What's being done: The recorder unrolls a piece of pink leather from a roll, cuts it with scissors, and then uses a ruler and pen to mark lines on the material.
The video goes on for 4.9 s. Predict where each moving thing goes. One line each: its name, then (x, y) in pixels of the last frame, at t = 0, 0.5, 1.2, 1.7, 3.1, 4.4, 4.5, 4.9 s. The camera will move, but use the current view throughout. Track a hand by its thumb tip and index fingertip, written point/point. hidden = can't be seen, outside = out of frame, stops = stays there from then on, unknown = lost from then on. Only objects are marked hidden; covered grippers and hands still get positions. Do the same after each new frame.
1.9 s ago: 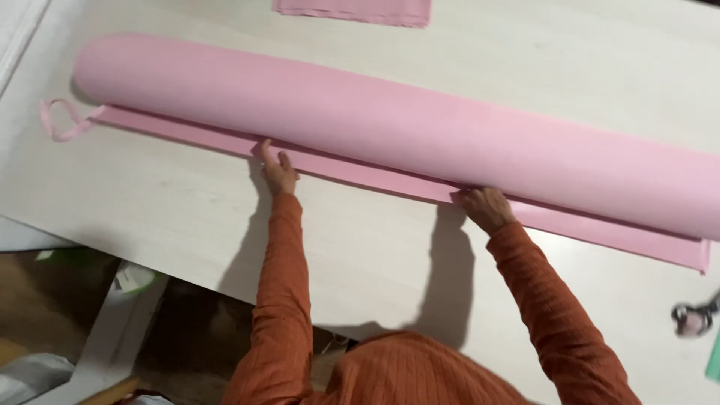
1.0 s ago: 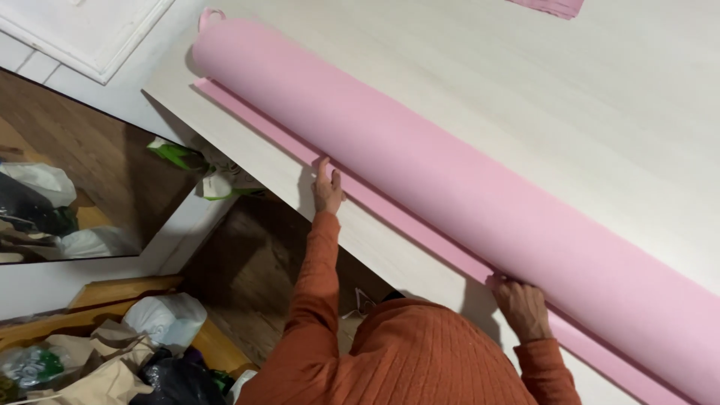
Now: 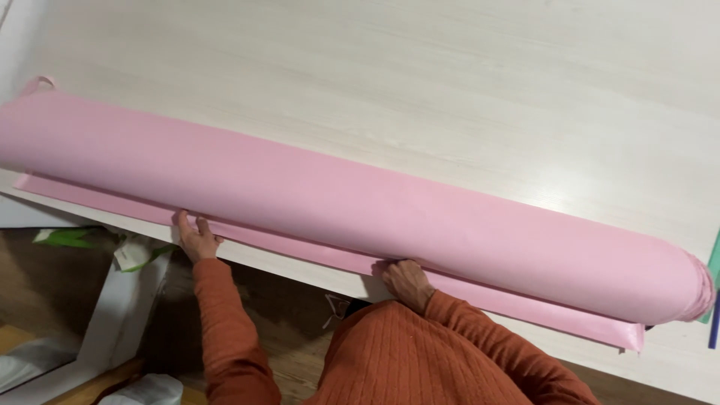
roll of pink leather: (343, 208) (359, 207) (430, 182) (429, 142) (443, 74) (559, 234) stops
black-handled scissors: (630, 297) (630, 297) (630, 297) (630, 297) (630, 297) (650, 279) stops
green plastic ruler: (713, 264) (713, 264) (713, 264) (713, 264) (713, 264) (713, 264) (713, 264) outside
left hand: (197, 215)/(185, 205) (262, 218)/(239, 185) (441, 189)/(435, 160) (468, 71)/(460, 59) outside (597, 285)/(603, 252) (612, 313)/(621, 281) (621, 336)/(627, 317)
right hand: (393, 278)/(399, 284) (371, 282)/(374, 265) (438, 282)/(448, 272) (431, 283)/(440, 267) (438, 272)/(443, 270) (648, 298)/(645, 280) (660, 295)/(656, 279) (660, 279)/(666, 275)

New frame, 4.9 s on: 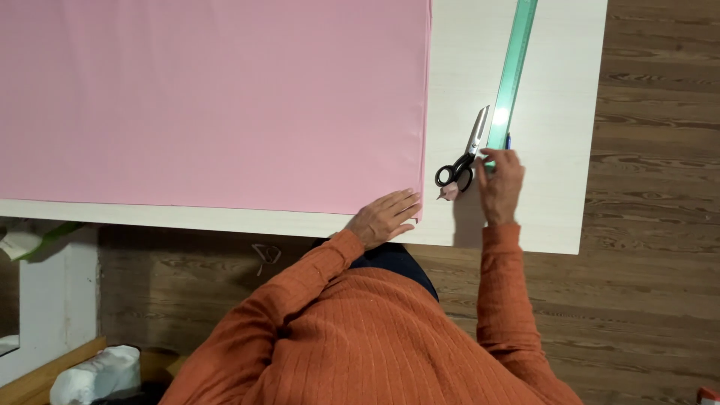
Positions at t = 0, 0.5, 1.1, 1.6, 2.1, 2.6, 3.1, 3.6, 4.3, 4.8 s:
black-handled scissors: (468, 156) (473, 160) (458, 229) (416, 250) (419, 235) (418, 234) (417, 230) (419, 227) (419, 220) (420, 220)
green plastic ruler: (513, 73) (447, 87) stops
left hand: (416, 226)/(420, 206) (413, 216)/(416, 211) (409, 210)/(408, 212) stops
right hand: (476, 158)/(478, 153) (458, 189)/(464, 189) (431, 239)/(445, 231) (418, 261)/(400, 269) (412, 255)/(404, 262) (412, 254)/(405, 261) (409, 250)/(404, 258) (412, 247)/(406, 252) (409, 238)/(405, 246) (412, 236)/(408, 244)

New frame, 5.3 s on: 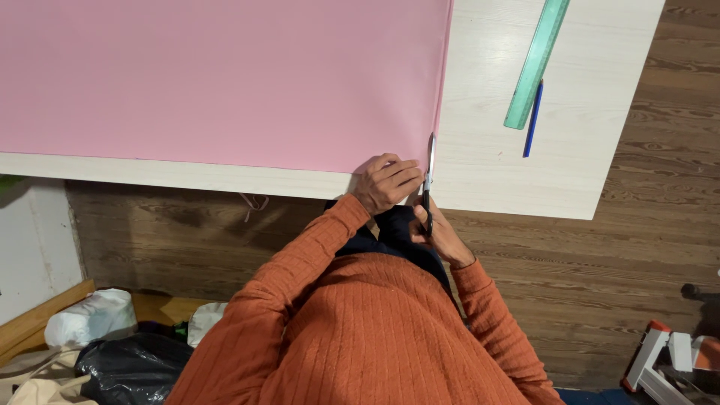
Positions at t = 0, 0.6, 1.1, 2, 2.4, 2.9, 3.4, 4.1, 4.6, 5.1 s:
black-handled scissors: (429, 182) (431, 182) (427, 182) (431, 169) (430, 165) (433, 160) (432, 152) (433, 144) (433, 137) (432, 128)
left hand: (424, 182)/(419, 178) (416, 196)/(418, 185) (404, 191)/(410, 182) (402, 192)/(409, 184) (403, 192)/(400, 192) (405, 194)/(400, 195) (412, 197)/(399, 195) (415, 203)/(399, 192) (420, 198)/(399, 194) (419, 197)/(405, 191)
right hand: (415, 200)/(411, 206) (435, 190)/(412, 207) (421, 196)/(409, 203) (425, 186)/(411, 177) (427, 181)/(409, 182) (429, 175)/(412, 175) (428, 169)/(412, 167) (428, 162)/(414, 159) (428, 153)/(420, 146) (425, 143)/(418, 135)

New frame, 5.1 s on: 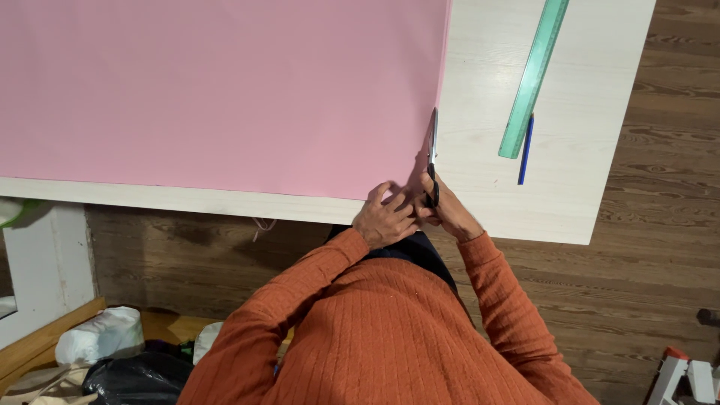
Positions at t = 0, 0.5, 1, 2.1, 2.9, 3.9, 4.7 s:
black-handled scissors: (432, 156) (434, 149) (434, 141) (435, 141) (436, 127) (436, 119) (437, 111)
left hand: (420, 221)/(407, 215) (423, 220)/(412, 213) (422, 219)/(414, 210) (410, 203)/(416, 167) (415, 199)/(401, 170) (411, 202)/(415, 167) (411, 204)/(412, 174)
right hand: (425, 171)/(419, 162) (426, 161)/(419, 155) (425, 153)/(419, 150) (438, 154)/(419, 194) (431, 139)/(417, 146) (428, 134)/(418, 143) (432, 126)/(417, 133)

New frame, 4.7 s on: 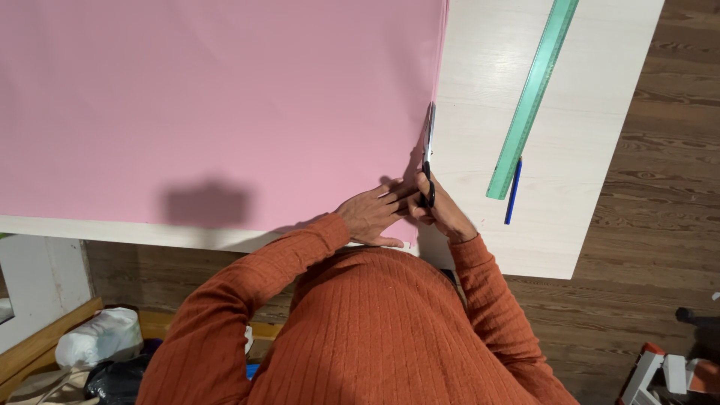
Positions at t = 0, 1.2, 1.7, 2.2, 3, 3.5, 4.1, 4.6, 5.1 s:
black-handled scissors: (428, 154) (429, 136) (428, 131) (428, 121) (430, 112) (430, 101) (433, 90) (434, 81) (434, 72)
left hand: (402, 242)/(403, 210) (403, 245)/(411, 208) (401, 247)/(413, 206) stops
right hand: (422, 172)/(408, 172) (423, 151)/(414, 150) (418, 144)/(410, 145) (420, 136)/(412, 138) (421, 127)/(415, 130) (421, 115)/(414, 126) (422, 103)/(418, 114) (426, 91)/(418, 112) (429, 78)/(418, 107)

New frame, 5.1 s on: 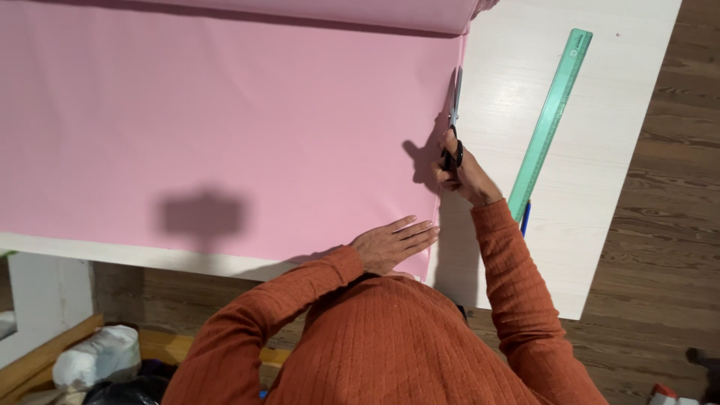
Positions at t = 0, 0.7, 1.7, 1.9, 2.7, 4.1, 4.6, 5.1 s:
black-handled scissors: (453, 118) (453, 107) (447, 96) (448, 95) (595, 166) (585, 195) stops
green plastic ruler: (549, 129) (549, 129) (549, 129) (549, 129) (549, 129) (513, 143) (524, 135) (336, 228)
blue pen: (525, 220) (525, 220) (525, 220) (525, 220) (525, 220) (525, 220) (510, 222) (506, 234)
thin pink leather strip: hidden hidden (479, 157) (479, 157) (525, 176) hidden hidden hidden
left hand: (414, 279)/(433, 238) (413, 279)/(434, 238) (410, 280)/(419, 244) (414, 279)/(415, 246) (455, 185)/(457, 178) (506, 152)/(514, 130) (516, 141)/(515, 133) (353, 212)/(347, 191)
right hand: (449, 124)/(436, 148) (447, 116)/(436, 137) (445, 94)/(423, 111) (447, 95)/(424, 112) (572, 183)/(566, 187) (544, 227)/(563, 221) (513, 244)/(523, 233) (495, 246)/(493, 244)

